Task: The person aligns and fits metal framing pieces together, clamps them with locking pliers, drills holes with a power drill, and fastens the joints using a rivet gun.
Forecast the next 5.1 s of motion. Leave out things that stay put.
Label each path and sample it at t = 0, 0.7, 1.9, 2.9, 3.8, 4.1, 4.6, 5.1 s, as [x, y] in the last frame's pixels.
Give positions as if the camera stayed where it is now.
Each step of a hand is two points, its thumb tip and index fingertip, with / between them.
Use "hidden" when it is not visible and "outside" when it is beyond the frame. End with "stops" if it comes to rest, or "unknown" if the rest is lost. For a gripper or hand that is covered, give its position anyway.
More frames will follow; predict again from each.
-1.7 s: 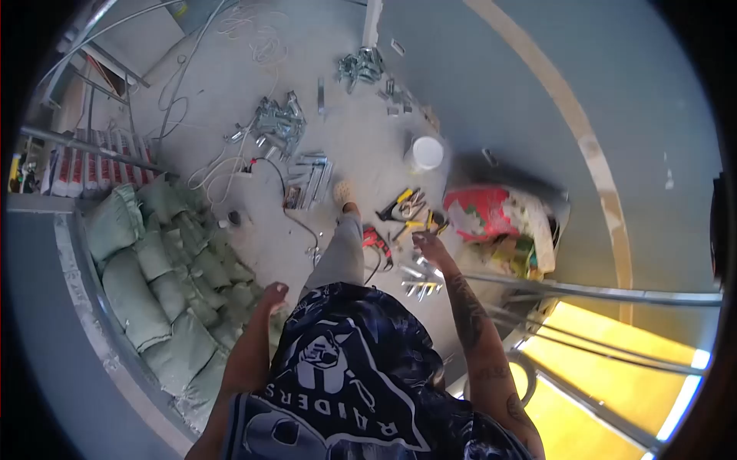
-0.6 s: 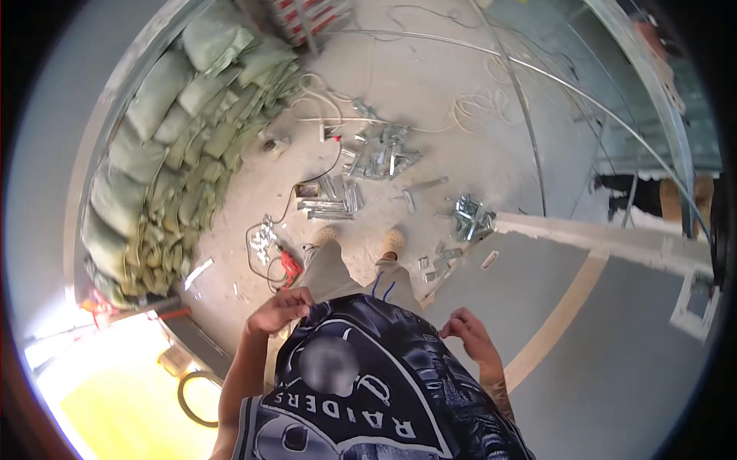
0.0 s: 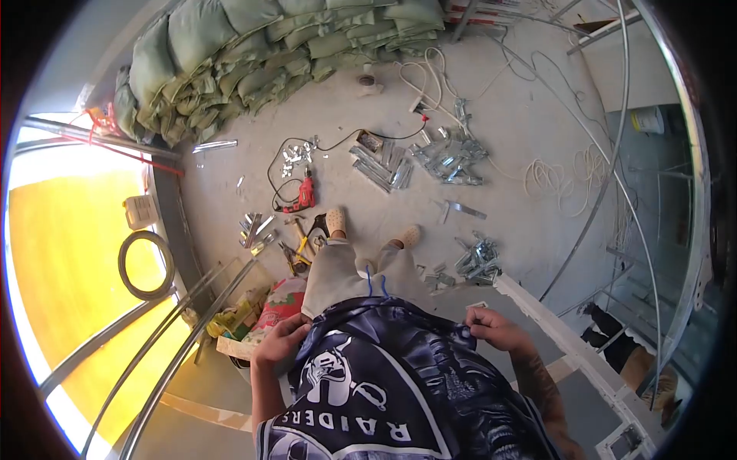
L-shaped metal framing piece: [370, 176] [370, 176] [367, 172] [334, 186] [456, 173] [448, 169] [436, 170] [394, 183]
short straight metal channel: hidden hidden [387, 153] [387, 153] [387, 153] [387, 152] [401, 166] [374, 197]
left hand: [309, 329]/[312, 331] [259, 278]/[261, 297] [351, 222]/[348, 216] [337, 195]/[347, 194] [387, 161]/[381, 161] [385, 160]/[380, 159] [393, 172]/[390, 174] [368, 213]/[363, 194]
right hand: [469, 328]/[467, 331] [388, 295]/[393, 310] [375, 187]/[377, 181] [345, 211]/[356, 198] [449, 187]/[464, 179] [443, 185]/[459, 176] [424, 180]/[431, 170] [376, 201]/[387, 184]

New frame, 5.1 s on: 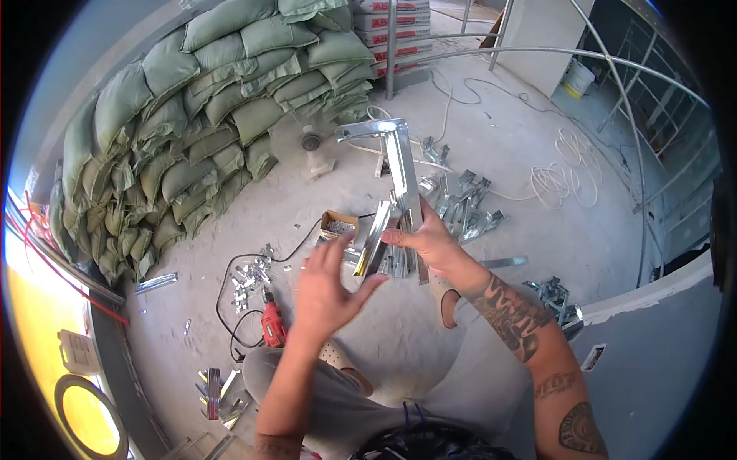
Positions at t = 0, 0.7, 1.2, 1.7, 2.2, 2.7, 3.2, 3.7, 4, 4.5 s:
L-shaped metal framing piece: [404, 176] [392, 194] [388, 203] [367, 230] [367, 236] [388, 232] [415, 233] [414, 242] [415, 235] [393, 254]
short straight metal channel: [374, 238] [337, 251] [376, 283] [368, 284] [372, 272] [371, 266] [392, 297] [393, 304] [379, 299] [378, 283]
left hand: [375, 279]/[349, 230] [333, 268]/[342, 238] [365, 282]/[406, 279] [360, 263]/[395, 274] [373, 274]/[376, 279] [378, 289]/[365, 270] [383, 282]/[400, 283] [385, 285]/[402, 291] [375, 280]/[396, 290] [381, 294]/[367, 276]
right hand: [382, 234]/[390, 202] [400, 222]/[386, 219] [405, 221]/[385, 212] [390, 242]/[375, 228] [389, 249]/[378, 236] [404, 235]/[381, 235] [410, 239]/[391, 250] [412, 258]/[393, 261] [419, 237]/[401, 248] [395, 233]/[384, 259]

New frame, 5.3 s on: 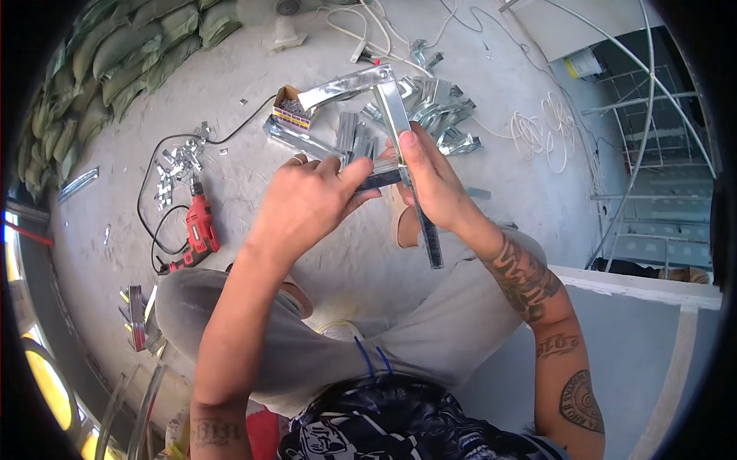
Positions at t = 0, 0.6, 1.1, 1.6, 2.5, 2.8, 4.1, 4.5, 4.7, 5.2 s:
L-shaped metal framing piece: [401, 136] [406, 144] [404, 145] [437, 115] [278, 214] [295, 206] [476, 171] [466, 108] [538, 152] [654, 243]
short straight metal channel: [364, 183] [367, 186] [364, 187] [403, 148] [280, 282] [281, 280] [559, 128] [333, 120] [401, 244] [599, 396]
locking C-clamp pliers: hidden hidden hidden [197, 367] [244, 315] [242, 317] [251, 319] [237, 347] [226, 353] [246, 354]
left hand: [366, 198]/[354, 169] [364, 199]/[363, 165] [364, 203]/[363, 167] [106, 264]/[94, 246] [255, 320]/[240, 329] [257, 320]/[251, 330] [259, 325]/[252, 326] [225, 338]/[236, 340] [200, 345]/[220, 341] [247, 364]/[247, 346]
right hand: [408, 130]/[388, 144] [412, 135]/[383, 150] [398, 147]/[375, 141] [455, 116]/[416, 127] [254, 236]/[292, 219] [264, 217]/[296, 211] [515, 150]/[498, 139] [495, 101]/[423, 84] [601, 185]/[463, 120] [641, 313]/[613, 333]

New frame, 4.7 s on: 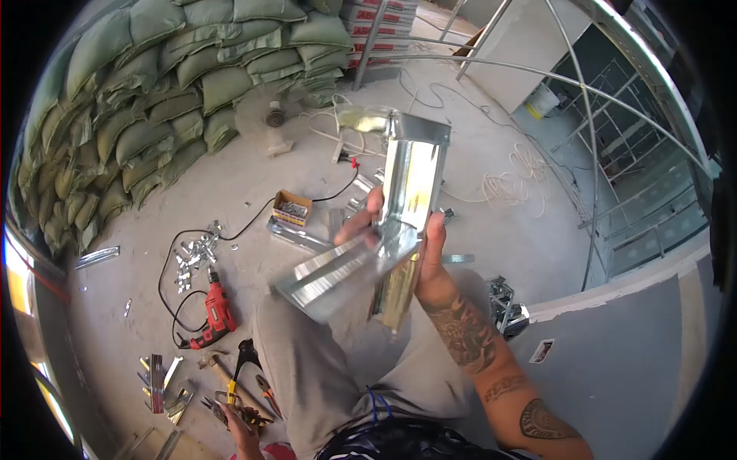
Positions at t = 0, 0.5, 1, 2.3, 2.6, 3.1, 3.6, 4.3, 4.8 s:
L-shaped metal framing piece: [407, 210] [483, 228] [334, 253] [308, 290] [336, 257] [338, 246] [312, 268] [306, 278] [305, 280]
short straight metal channel: [342, 271] [498, 341] [283, 264] [261, 342] [280, 272] [286, 255] [278, 301] [276, 309] [269, 312]
locking C-clamp pliers: [244, 415] [263, 416] [188, 320] [185, 351] [171, 344] [306, 394] [298, 397] stops
left hand: [220, 405]/[238, 404] [264, 422]/[264, 408] [218, 325]/[192, 294] [200, 360]/[204, 346] [189, 350]/[186, 339] [325, 411]/[294, 387] [279, 322]/[280, 286] stops
right hand: [444, 213]/[370, 206] [516, 276]/[465, 287] [341, 224]/[301, 240] [310, 304]/[283, 292] [348, 228]/[304, 251] [349, 220]/[319, 235] [311, 262]/[293, 271] [299, 278]/[292, 279] [297, 278]/[285, 275]

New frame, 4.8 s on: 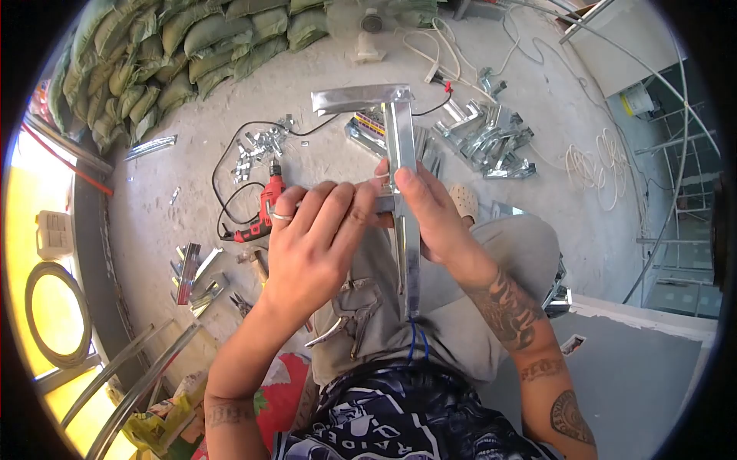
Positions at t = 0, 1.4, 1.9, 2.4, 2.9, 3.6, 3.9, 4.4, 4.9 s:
L-shaped metal framing piece: [404, 178] [411, 178] [395, 187] [386, 187] [386, 194] [391, 196] [417, 176] [401, 118] [382, 143]
short straight metal channel: [351, 206] [346, 179] [328, 203] [326, 206] [323, 216] [329, 212] [353, 198] [393, 172] [385, 173]
locking C-clamp pliers: [349, 315] [337, 266] [363, 242] [356, 243] [353, 245] [350, 242] [381, 237] [434, 177] [416, 169]
left hand: [361, 224]/[371, 181] [308, 272]/[357, 275] [345, 264]/[361, 266] [339, 261]/[357, 261] [340, 266]/[352, 255] [341, 258]/[334, 267] [352, 277]/[296, 217] [410, 203]/[397, 189] [406, 207]/[398, 193]
right hand: [399, 172]/[378, 169] [419, 149]/[389, 164] [395, 168]/[373, 180] [378, 183]/[366, 178] [379, 185]/[363, 187] [389, 180]/[371, 193] [422, 150]/[393, 169] [469, 55]/[465, 59] [373, 192]/[385, 184]

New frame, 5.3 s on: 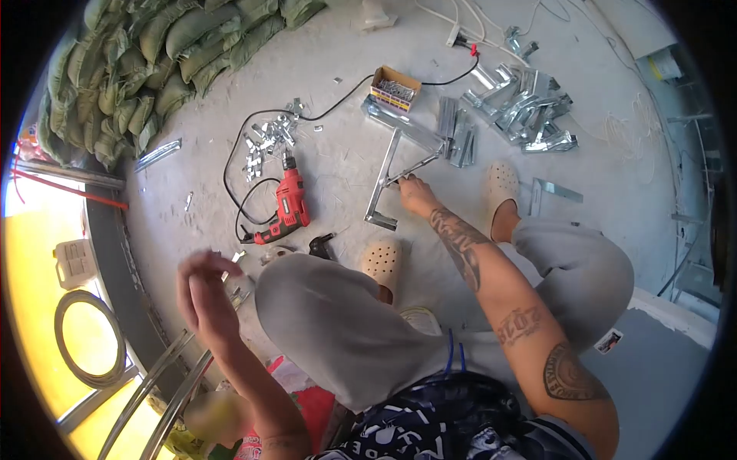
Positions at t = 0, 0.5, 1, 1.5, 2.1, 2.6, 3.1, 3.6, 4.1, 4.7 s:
L-shaped metal framing piece: [383, 175] [372, 190] stops
short straight metal channel: [403, 182] [390, 190] stops
locking C-clamp pliers: [415, 167] [396, 168] stops
red corded power drill: [290, 200] [292, 195] [309, 186] [350, 190] [351, 189] [375, 173] [369, 174] [371, 173] [372, 174] [365, 176]
left hand: [198, 278]/[209, 251] [303, 230]/[289, 186] [303, 229]/[286, 185] [337, 221]/[327, 193] [338, 219]/[330, 189] [371, 194]/[361, 167] [365, 195]/[352, 170] [366, 194]/[355, 171] [367, 195]/[355, 171] [364, 197]/[351, 178]

